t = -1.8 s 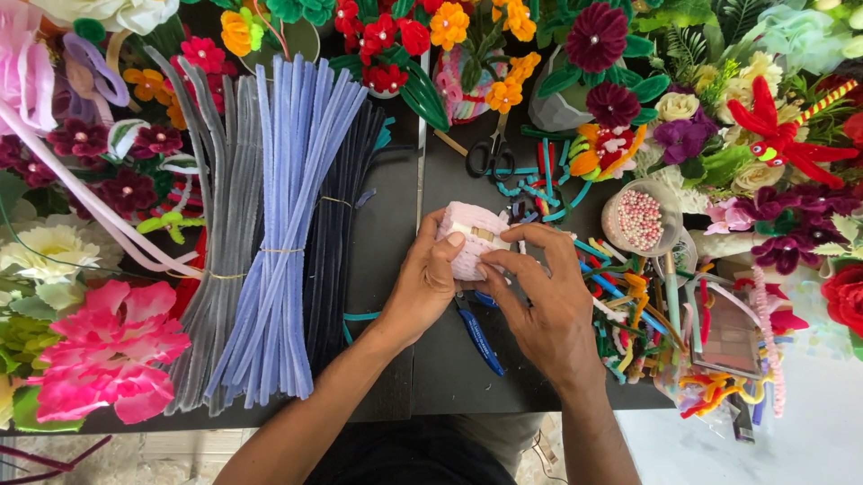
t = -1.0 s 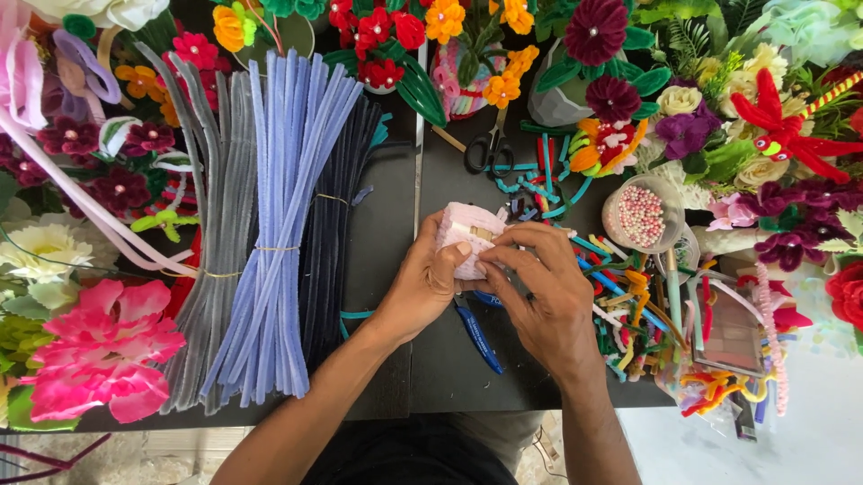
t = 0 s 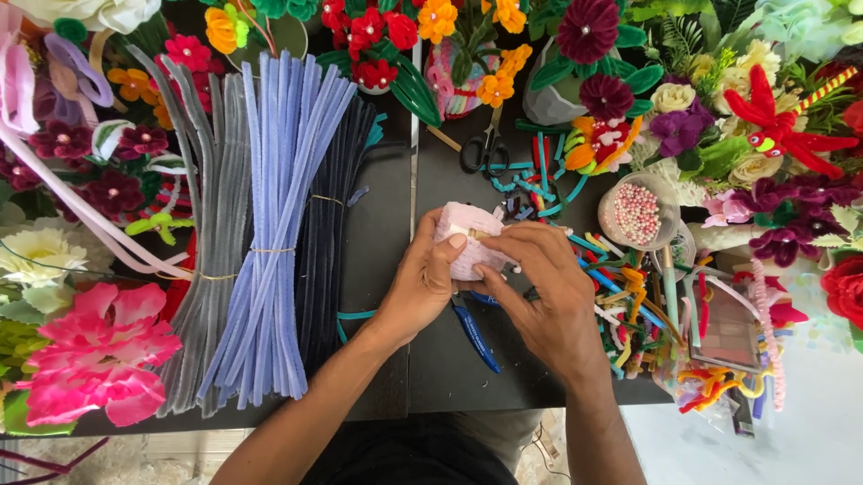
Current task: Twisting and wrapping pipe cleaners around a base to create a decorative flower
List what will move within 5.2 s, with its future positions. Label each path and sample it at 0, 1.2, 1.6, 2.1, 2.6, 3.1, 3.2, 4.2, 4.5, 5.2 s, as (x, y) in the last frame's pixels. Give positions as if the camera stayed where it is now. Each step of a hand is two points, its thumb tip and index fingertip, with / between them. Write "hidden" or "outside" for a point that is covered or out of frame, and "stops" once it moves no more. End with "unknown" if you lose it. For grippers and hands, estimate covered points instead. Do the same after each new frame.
pink pipe-cleaner-wrapped base: (471, 238) (468, 243) (467, 242) (466, 247) (462, 251) (436, 235) (440, 236) (430, 228) (436, 231) (438, 235)
blue-handled wire cutters: (471, 318) (471, 318) (471, 318) (471, 318) (471, 318) (471, 318) (476, 312) (512, 294) (502, 288) (503, 285)
light pink pipe cleaner: (512, 267) (513, 269) (514, 265) (516, 259) (513, 262) (539, 237) (558, 241) (549, 218) (554, 227) (552, 227)
left hand: (462, 234)/(466, 214) (480, 244)/(470, 217) (476, 237)/(476, 214) (485, 254)/(476, 219) (488, 262)/(473, 219) (461, 240)/(441, 203) (464, 243)/(442, 203) (455, 232)/(429, 197) (461, 235)/(438, 201) (465, 240)/(436, 199)
right hand: (482, 266)/(485, 239) (501, 261)/(492, 251) (511, 268)/(504, 262) (521, 264)/(506, 251) (518, 266)/(498, 261) (479, 333)/(525, 278) (464, 350)/(512, 282) (511, 317)/(514, 279) (514, 311)/(495, 285) (516, 304)/(494, 284)

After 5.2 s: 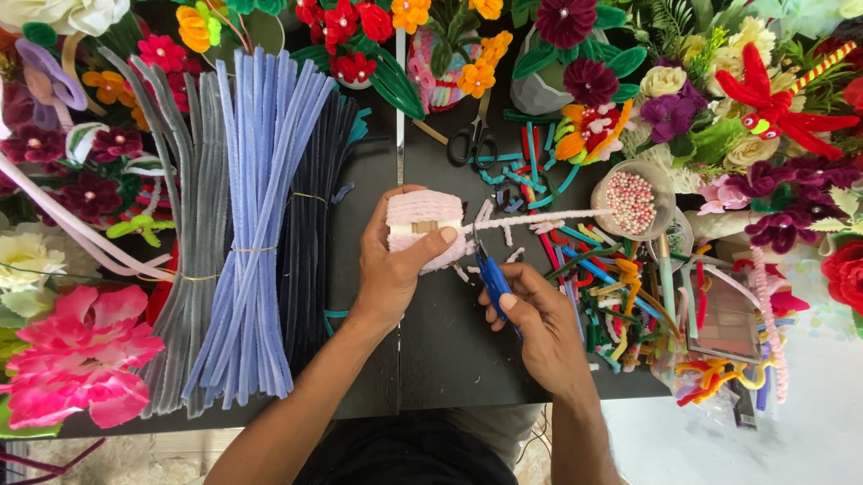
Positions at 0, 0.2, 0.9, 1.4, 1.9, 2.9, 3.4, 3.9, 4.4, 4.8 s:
pink pipe-cleaner-wrapped base: (425, 229) (426, 229) (418, 224) (405, 218) (431, 233) (442, 240) (446, 244) (429, 225) stops
blue-handled wire cutters: (492, 278) (492, 276) (490, 279) (456, 310) (452, 323) stops
light pink pipe cleaner: (531, 217) (535, 222) (558, 244) (558, 244) (558, 244) (558, 244) (558, 244) (498, 251) (499, 222) (499, 208)
left hand: (451, 233)/(422, 192) (452, 233)/(426, 193) (446, 225)/(417, 189) (429, 221)/(402, 187) (460, 242)/(426, 203) (481, 257)/(441, 205) (483, 267)/(451, 207) (414, 220)/(422, 176) (428, 231)/(418, 185) (442, 229)/(421, 189)
right hand: (505, 297)/(484, 277) (506, 295)/(483, 277) (500, 298)/(483, 282) (451, 334)/(474, 282) (475, 259)/(481, 243) (484, 249)/(477, 254) (481, 257)/(474, 265) (502, 250)/(497, 236) (505, 229)/(502, 221) (515, 227)/(520, 225)

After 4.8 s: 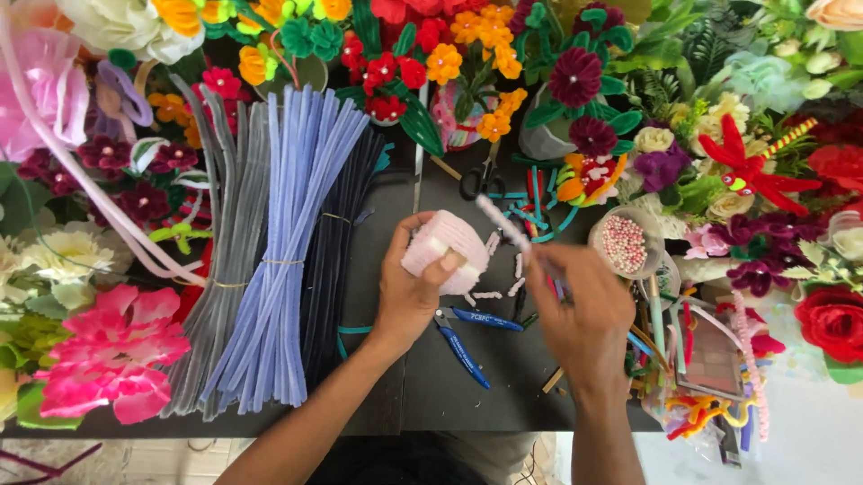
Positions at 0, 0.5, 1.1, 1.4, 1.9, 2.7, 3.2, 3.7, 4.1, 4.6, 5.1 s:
pink pipe-cleaner-wrapped base: (446, 252) (452, 258) (454, 262) (456, 263) (471, 291) (474, 298) (478, 299) (474, 291) (452, 258) (452, 255) (468, 264)
light pink pipe cleaner: (516, 237) (492, 298) (493, 300) (485, 299) (504, 365) (503, 372) (503, 375) (504, 359) (480, 289) (479, 280) (493, 283)
left hand: (457, 255)/(436, 218) (468, 265)/(452, 227) (467, 268)/(457, 230) (467, 268)/(458, 234) (490, 291)/(488, 259) (494, 302)/(493, 268) (494, 306)/(493, 272) (494, 303)/(484, 260) (465, 260)/(450, 226) (460, 256)/(448, 224) (458, 255)/(463, 226)
right hand: (524, 257)/(529, 256) (486, 303)/(491, 293) (486, 303)/(490, 291) (485, 312)/(494, 295) (492, 291)/(485, 273) (491, 299)/(483, 280) (486, 290)/(480, 290) (479, 278)/(478, 276) (478, 296)/(480, 294) (479, 288)/(476, 292) (495, 288)/(492, 291)

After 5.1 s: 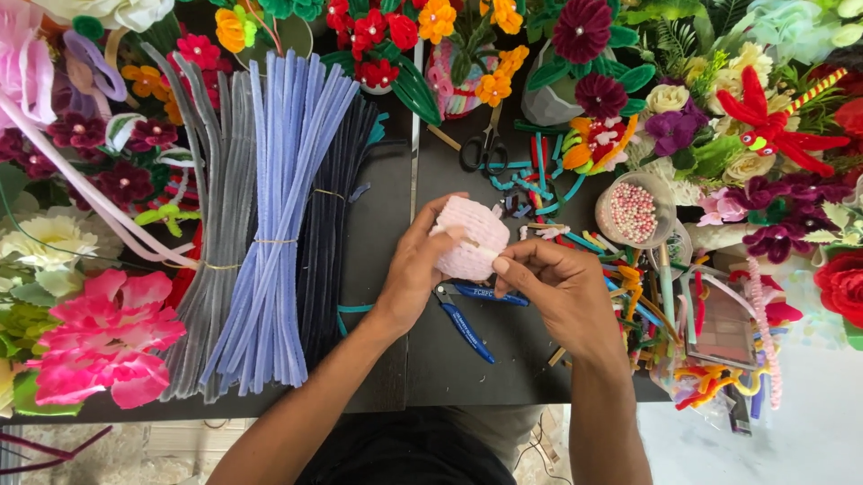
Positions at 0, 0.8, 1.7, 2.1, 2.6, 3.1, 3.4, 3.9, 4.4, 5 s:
pink pipe-cleaner-wrapped base: (469, 238) (465, 243) (435, 223) (418, 214) (431, 222) (434, 224) (436, 225) (441, 228) (422, 216) (437, 225)
blue-handled wire cutters: (467, 309) (467, 309) (465, 306) (498, 296) (498, 279) (496, 278) (498, 279) (503, 281) (500, 300) (465, 314)
light pink pipe cleaner: (495, 257) (502, 266) (518, 231) (507, 203) (523, 211) (526, 222) (527, 220) (515, 236) stops
left hand: (458, 229)/(463, 199) (474, 254)/(476, 214) (456, 230)/(437, 195) (440, 220)/(420, 187) (453, 230)/(433, 193) (460, 234)/(435, 193) (462, 235)/(436, 192) (468, 239)/(442, 197) (444, 222)/(418, 189) (462, 234)/(433, 199)
right hand: (497, 263)/(494, 265) (497, 265)/(490, 268) (454, 343)/(496, 284) (494, 331)/(519, 284) (508, 299)/(486, 283) (507, 297)/(484, 285) (512, 295)/(487, 293) (515, 296)/(492, 306) (492, 322)/(501, 298) (494, 270)/(502, 253)

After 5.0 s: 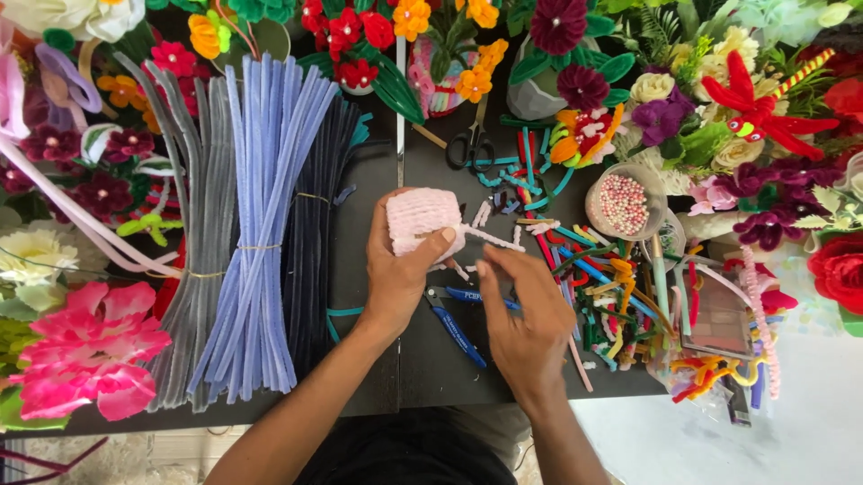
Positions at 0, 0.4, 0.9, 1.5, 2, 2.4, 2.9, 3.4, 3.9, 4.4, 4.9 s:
pink pipe-cleaner-wrapped base: (425, 225) (429, 227) (438, 231) (438, 232) (423, 222) (430, 222) (445, 234) stops
light pink pipe cleaner: (492, 240) (492, 240) (492, 240) (492, 240) (467, 253) (492, 216) (459, 259) (455, 252) (454, 256) (452, 269) (451, 270)
left hand: (449, 233)/(420, 199) (460, 238)/(423, 196) (471, 246)/(434, 200) (447, 227)/(440, 194) (432, 216)/(425, 184) (439, 225)/(415, 186) (466, 242)/(444, 200) (469, 239)/(443, 200) (470, 240)/(445, 203) (454, 227)/(439, 200) (458, 233)/(441, 204)
right hand: (481, 268)/(488, 251) (480, 244)/(480, 232) (476, 241)/(471, 241) (496, 231)/(482, 233) (471, 252)/(463, 236) (518, 219)/(510, 207) (476, 258)/(480, 245) (470, 258)/(482, 230) (467, 262)/(477, 238) (474, 267)/(482, 253) (469, 273)/(477, 256)

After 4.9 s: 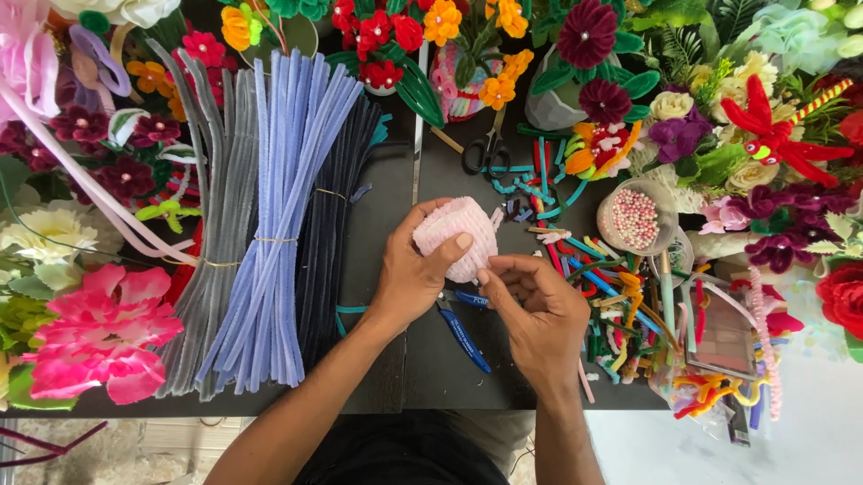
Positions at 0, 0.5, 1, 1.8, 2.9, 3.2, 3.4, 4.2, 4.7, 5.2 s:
pink pipe-cleaner-wrapped base: (456, 237) (468, 265) (470, 268) (455, 238) (466, 244) (458, 246) (436, 232) (414, 221) (427, 227) (430, 229)
blue-handled wire cutters: (461, 317) (461, 317) (461, 317) (461, 317) (461, 317) (461, 317) (461, 317) (512, 307) (491, 286) (495, 286)
light pink pipe cleaner: (476, 272) (491, 306) (490, 309) (488, 280) (498, 270) (495, 266) (482, 243) (462, 218) (476, 229) (479, 231)
left hand: (472, 237)/(455, 207) (488, 262)/(481, 228) (487, 268)/(481, 236) (466, 232)/(457, 208) (495, 267)/(472, 203) (489, 265)/(468, 214) (460, 239)/(439, 204) (434, 220)/(405, 192) (451, 228)/(421, 200) (453, 231)/(426, 202)
right hand: (482, 277)/(491, 260) (482, 252)/(467, 243) (486, 255)/(472, 244) (493, 252)/(497, 231) (501, 270)/(495, 270) (502, 266)/(492, 261) (478, 325)/(500, 273) (513, 336)/(507, 283) (496, 308)/(479, 281) (501, 304)/(481, 296)

